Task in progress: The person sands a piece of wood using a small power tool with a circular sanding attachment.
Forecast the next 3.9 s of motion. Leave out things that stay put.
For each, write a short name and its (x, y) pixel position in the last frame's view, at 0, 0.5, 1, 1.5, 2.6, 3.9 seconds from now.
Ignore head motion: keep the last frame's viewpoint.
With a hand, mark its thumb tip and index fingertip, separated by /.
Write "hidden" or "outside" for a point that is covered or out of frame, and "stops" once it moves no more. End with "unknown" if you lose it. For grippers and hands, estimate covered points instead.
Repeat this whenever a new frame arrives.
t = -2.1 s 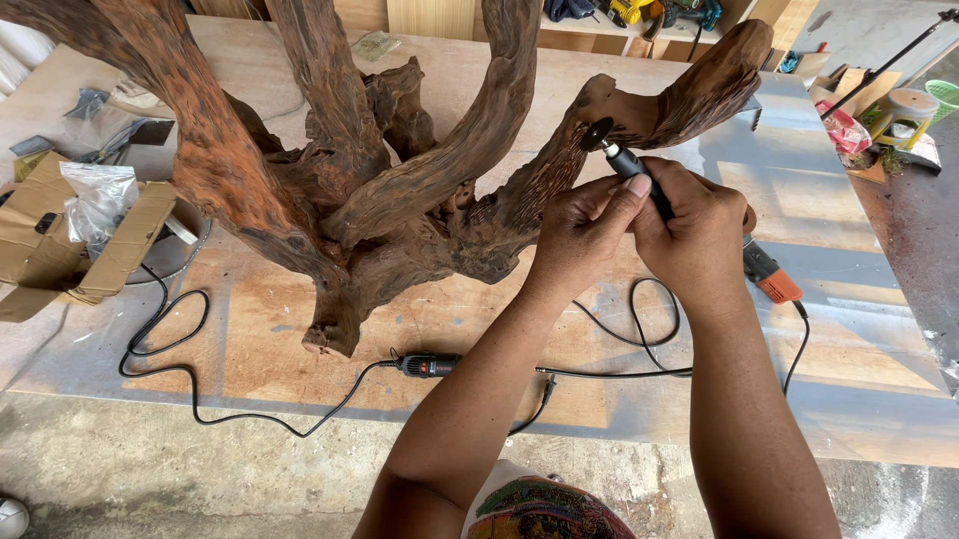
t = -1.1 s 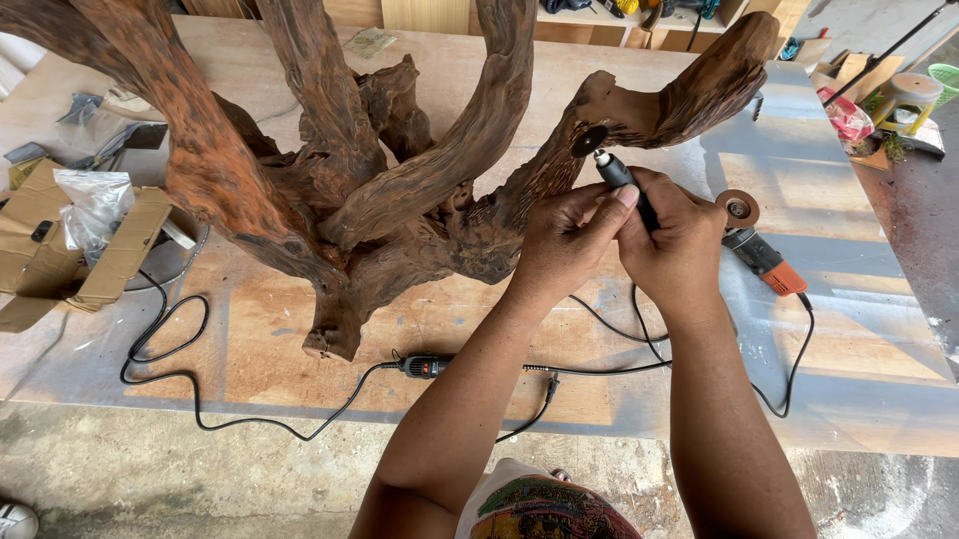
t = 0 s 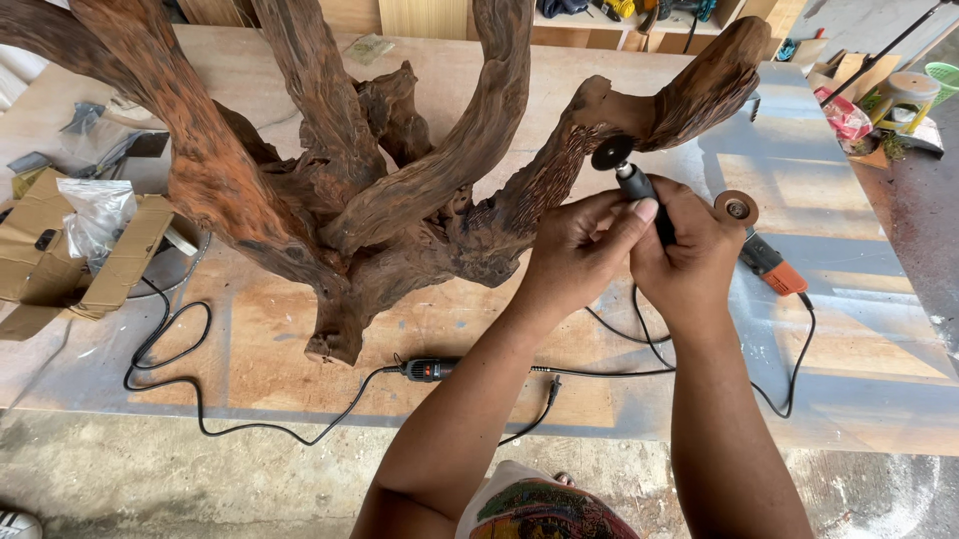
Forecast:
left hand: (638, 210)/(648, 209) (636, 189)/(652, 203) (632, 186)/(648, 205) (637, 185)/(655, 198) (642, 185)/(661, 205) (659, 186)/(677, 210)
right hand: (648, 195)/(633, 188) (644, 179)/(630, 173) (641, 175)/(625, 172) (643, 174)/(634, 170) (642, 178)/(628, 175) (656, 176)/(640, 185)

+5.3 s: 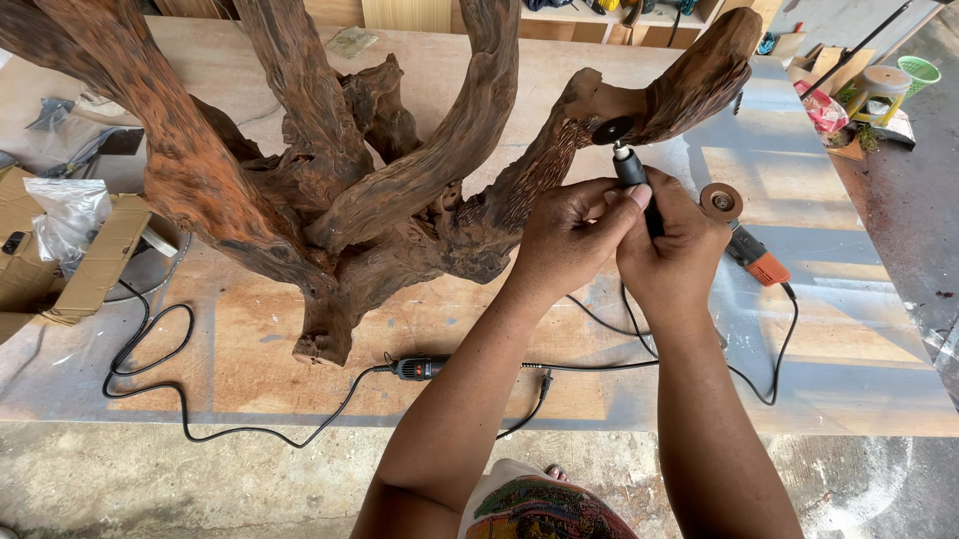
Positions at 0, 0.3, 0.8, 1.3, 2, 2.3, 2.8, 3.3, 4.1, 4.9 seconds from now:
black rotary tool handpiece with sanding disc: (632, 174) (623, 173) (623, 172) (623, 177) (634, 163) (632, 160) (628, 160) (713, 262) (691, 301) (632, 221)
left hand: (627, 193)/(635, 205) (617, 192)/(627, 202) (616, 192)/(626, 205) (623, 195)/(633, 210) (632, 186)/(640, 207) (642, 182)/(652, 203) (645, 178)/(654, 205) (535, 141)/(536, 116) (547, 136)/(553, 103) (508, 172)/(516, 139)
right hand: (643, 188)/(628, 177) (635, 189)/(619, 178) (632, 188)/(617, 181) (639, 191)/(618, 182) (649, 181)/(632, 173) (649, 178)/(633, 171) (646, 181)/(631, 176) (696, 273)/(687, 255) (674, 311)/(665, 296) (617, 222)/(635, 210)

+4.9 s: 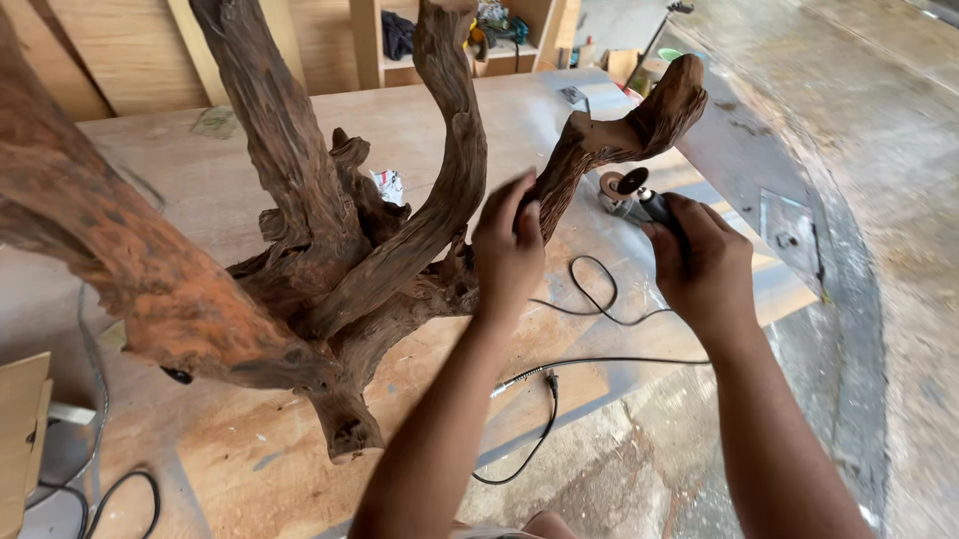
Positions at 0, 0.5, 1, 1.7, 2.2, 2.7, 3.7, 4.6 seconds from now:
black rotary tool handpiece with sanding disc: (661, 213) (608, 200) (611, 194) stops
left hand: (531, 203)/(534, 173) (612, 210)/(632, 194) (625, 203)/(634, 182) (620, 198)/(632, 182) (621, 197)/(635, 185) (612, 198)/(625, 184) (617, 196)/(632, 180) (611, 192)/(625, 178)
right hand: (650, 217)/(658, 204) (617, 215)/(616, 194) (627, 203)/(616, 180) (621, 201)/(613, 178) (619, 198)/(619, 177) (617, 206)/(611, 180) stops

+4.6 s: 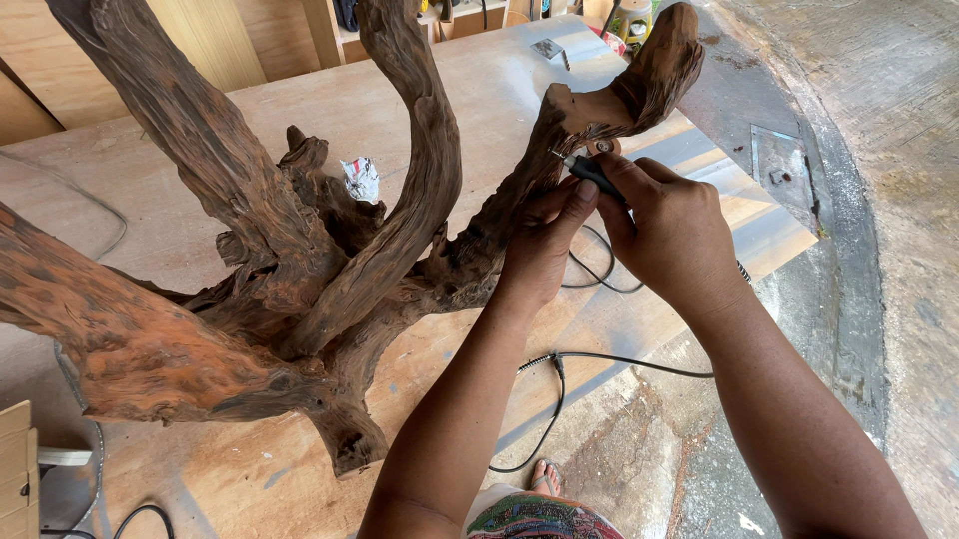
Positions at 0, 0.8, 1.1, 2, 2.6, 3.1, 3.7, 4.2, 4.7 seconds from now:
black rotary tool handpiece with sanding disc: (592, 172) (589, 176) (591, 173) (593, 166) (601, 170) (604, 166) stops
left hand: (598, 177)/(612, 159) (596, 183)/(609, 168) (598, 179)/(611, 164) (593, 180)/(609, 176) (613, 179)/(620, 162) stops

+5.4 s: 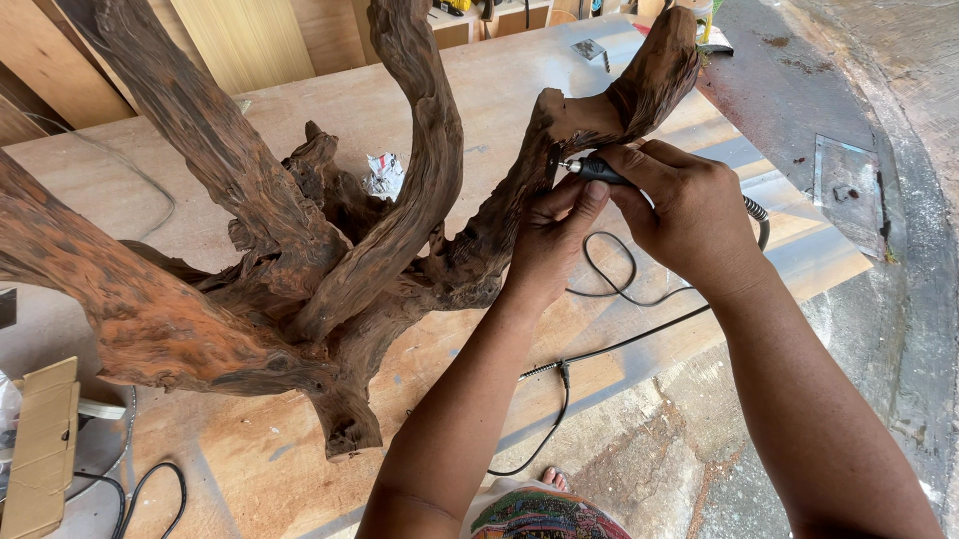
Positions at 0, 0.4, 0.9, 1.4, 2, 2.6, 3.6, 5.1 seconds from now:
black rotary tool handpiece with sanding disc: (598, 171) (599, 170) (599, 171) (591, 177) (593, 178) (596, 177) (582, 184) (586, 182)
left hand: (603, 181)/(617, 164) (603, 180)/(619, 170) (604, 182)/(618, 172) (595, 186)/(608, 171) (594, 187)/(607, 167) (591, 191)/(604, 178) (578, 196)/(595, 190) (583, 191)/(600, 192)
right hand: (603, 179)/(592, 153) (599, 178)/(592, 155) (598, 180)/(594, 158) (600, 192)/(593, 165) (601, 190)/(591, 162) (603, 189)/(595, 161) (588, 204)/(586, 171) (585, 201)/(588, 166)

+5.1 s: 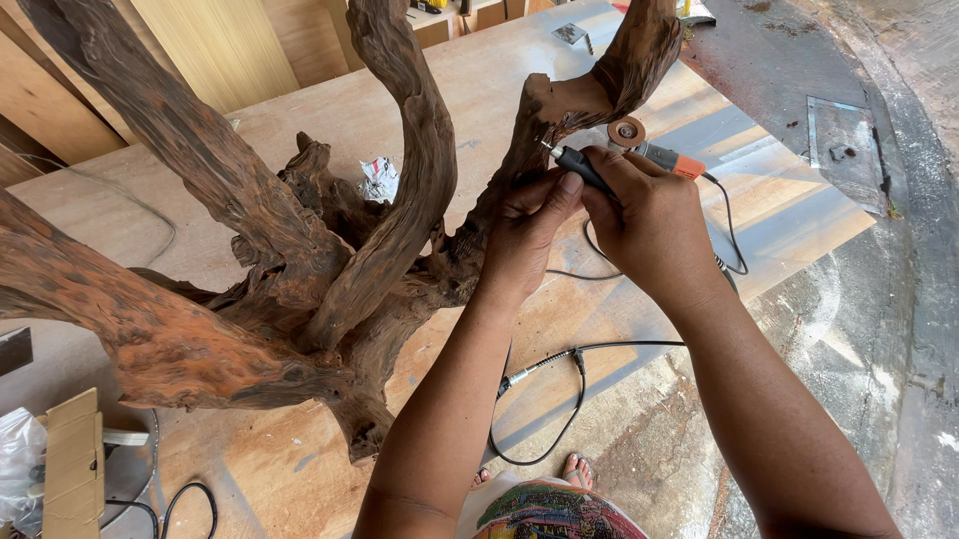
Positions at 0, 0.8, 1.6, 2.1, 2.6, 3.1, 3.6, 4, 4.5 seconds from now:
black rotary tool handpiece with sanding disc: (578, 165) (641, 199) (621, 252) (609, 246) (596, 203) (560, 171) (569, 167) (566, 166) (561, 172)
left hand: (576, 175)/(593, 174) (476, 186)/(496, 178) (513, 169)/(496, 100) (526, 165)/(515, 129) (597, 259)/(597, 228) (584, 169)/(586, 135) (593, 173)/(591, 136) (596, 171)/(590, 130) (587, 173)/(586, 135)
right hand: (579, 185)/(579, 149) (628, 215)/(629, 192) (602, 263)/(605, 246) (595, 254)/(594, 237) (583, 210)/(587, 200) (569, 170)/(557, 164) (574, 161)/(564, 164) (573, 159)/(560, 160) (566, 168)/(558, 168)

